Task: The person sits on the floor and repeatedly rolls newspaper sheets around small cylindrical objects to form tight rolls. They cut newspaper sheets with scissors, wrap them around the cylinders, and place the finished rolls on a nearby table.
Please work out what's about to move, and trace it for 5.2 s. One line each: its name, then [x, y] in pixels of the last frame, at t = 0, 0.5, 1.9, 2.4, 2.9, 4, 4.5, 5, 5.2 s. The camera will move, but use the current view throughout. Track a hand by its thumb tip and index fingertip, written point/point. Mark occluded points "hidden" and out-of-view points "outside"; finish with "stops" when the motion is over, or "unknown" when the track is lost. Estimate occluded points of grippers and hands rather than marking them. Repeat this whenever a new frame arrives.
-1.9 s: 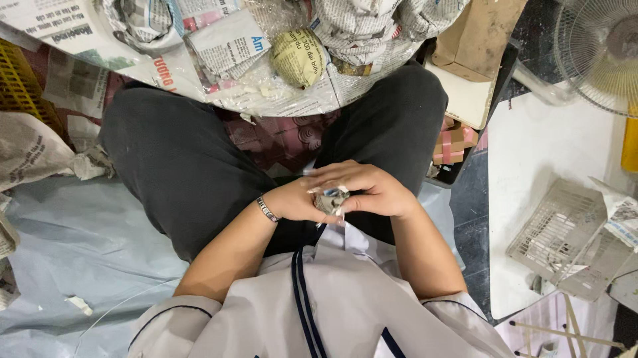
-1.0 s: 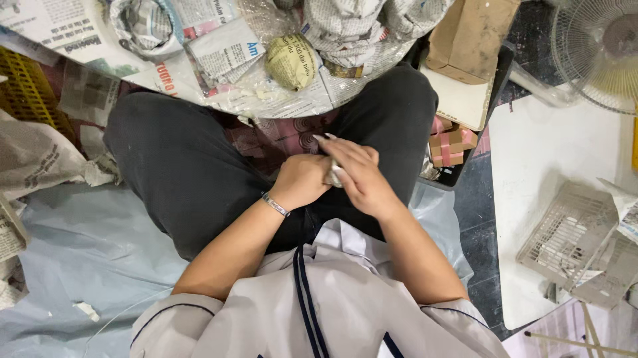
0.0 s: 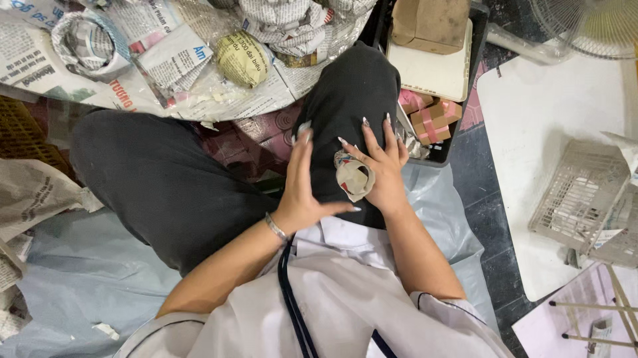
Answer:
small newspaper-wrapped roll: [354, 177] [361, 176] [352, 182] [344, 181] [342, 186] [228, 138] outside outside outside
left hand: [348, 206]/[316, 148] [367, 188]/[374, 170] [362, 175]/[374, 157] [366, 184]/[358, 178] [362, 187]/[352, 187] [207, 133]/[201, 144] outside outside outside
right hand: [349, 174]/[345, 145] [346, 173]/[346, 147] [357, 167]/[351, 149] [350, 172]/[344, 150] [338, 182]/[345, 148] [239, 132]/[235, 111] [239, 110]/[240, 50] [268, 130]/[263, 98] [265, 127]/[260, 96]

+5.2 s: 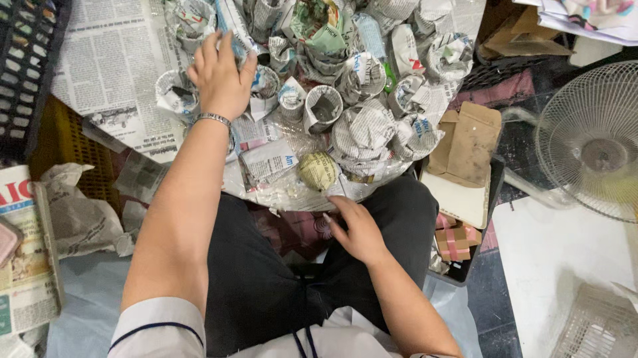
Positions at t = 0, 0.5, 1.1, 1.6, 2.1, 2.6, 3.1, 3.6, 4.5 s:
newspaper piece with blue lettering and round logo: [269, 161] [264, 149] [320, 210] [322, 216] [327, 208] [321, 181] [376, 260] [379, 259] [366, 228]
left hand: [250, 53]/[229, 33] [274, 167]/[264, 134] [293, 212]/[296, 205] [316, 215]/[313, 192] [315, 233]/[322, 206] [255, 180]/[270, 171] [340, 263]/[315, 262] [379, 263]/[410, 268] [402, 283]/[425, 251]
right hand: [328, 218]/[330, 195] [328, 219]/[328, 199] [304, 244]/[319, 210] [355, 198]/[348, 203] [369, 211]/[356, 187] [393, 213]/[404, 195] [450, 283]/[458, 256] [449, 271]/[445, 273] outside

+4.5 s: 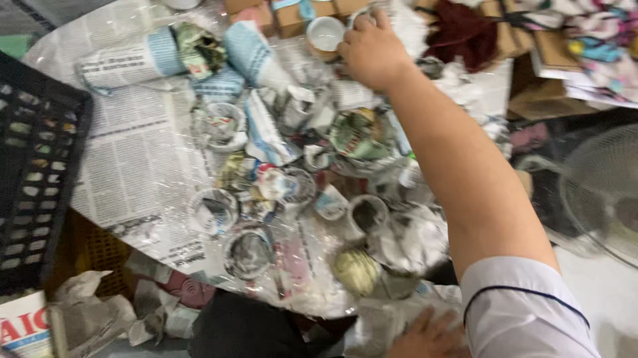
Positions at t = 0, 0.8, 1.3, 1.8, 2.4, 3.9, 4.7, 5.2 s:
newspaper piece with blue lettering and round logo: [404, 320] [408, 314] [411, 311] outside outside [414, 346] [425, 319] [434, 327]
orange and white ceramic cup: [363, 22] [363, 236] outside [468, 342] [438, 347] hidden hidden hidden
right hand: [350, 60]/[348, 52] [342, 12]/[346, 8] outside outside outside outside outside/[445, 357] outside/[512, 333]

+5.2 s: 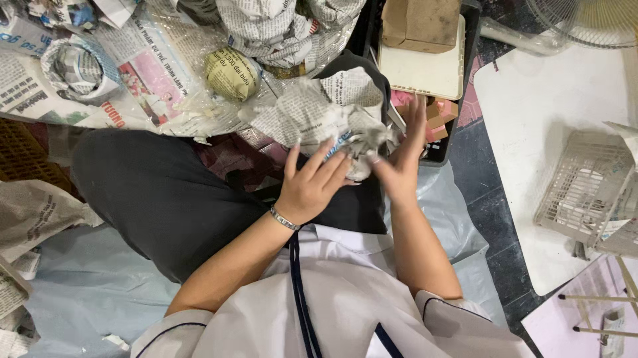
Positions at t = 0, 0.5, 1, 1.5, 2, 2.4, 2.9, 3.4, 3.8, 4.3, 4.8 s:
newspaper piece with blue lettering and round logo: [329, 124] [330, 137] [335, 143] [335, 151] [347, 154] [347, 155] [339, 148] [184, 163] [128, 76] [126, 84] [124, 93]
left hand: [350, 181]/[347, 160] [328, 174]/[331, 171] [315, 175]/[310, 151] [334, 139]/[337, 109] [349, 150]/[362, 135] [336, 158]/[366, 117] [326, 127]/[349, 133] [114, 157]/[142, 102] [41, 142]/[59, 101] [54, 149]/[76, 126] outside
right hand: [367, 155]/[410, 110] [355, 154]/[340, 140] [345, 184]/[341, 163] [345, 187]/[337, 172] [346, 184]/[360, 173] [334, 194]/[346, 174] [318, 189]/[324, 164] [189, 193]/[154, 157] [130, 101]/[116, 71] [123, 132]/[86, 71] outside

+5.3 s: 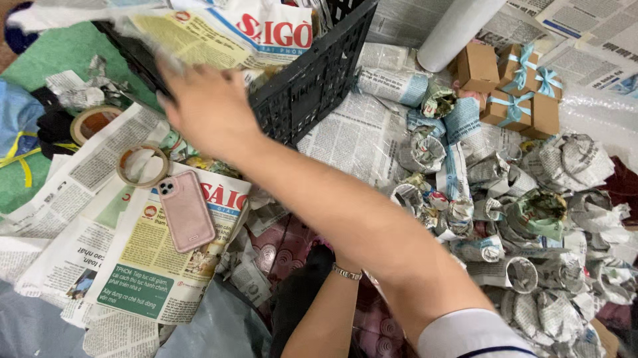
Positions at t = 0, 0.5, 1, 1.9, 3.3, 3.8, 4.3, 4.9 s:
large newspaper sheet with grey photo: [214, 30] [457, 125] [529, 331] outside outside outside outside outside
torn newspaper strip: hidden hidden [534, 218] hidden hidden hidden [579, 352] outside
left hand: [354, 207]/[367, 199] [347, 226]/[380, 197] [388, 272]/[405, 226] outside [280, 87]/[261, 78] unknown
right hand: [177, 99]/[172, 62] [535, 150]/[563, 116] outside/[615, 347] outside outside outside outside outside

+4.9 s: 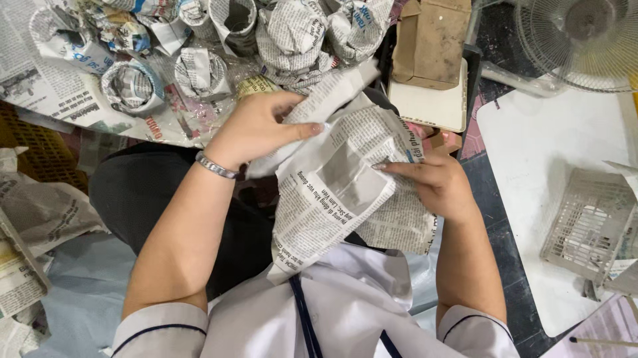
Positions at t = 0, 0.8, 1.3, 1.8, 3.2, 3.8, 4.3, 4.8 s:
large newspaper sheet with grey photo: [349, 184] [367, 172] [376, 153] [357, 130] [282, 249] [223, 202] [223, 195] [222, 189]
right hand: [419, 179]/[393, 164] [417, 172]/[412, 157] [424, 168]/[419, 155] [400, 155]/[420, 129] [421, 125]/[418, 120] outside outside unknown

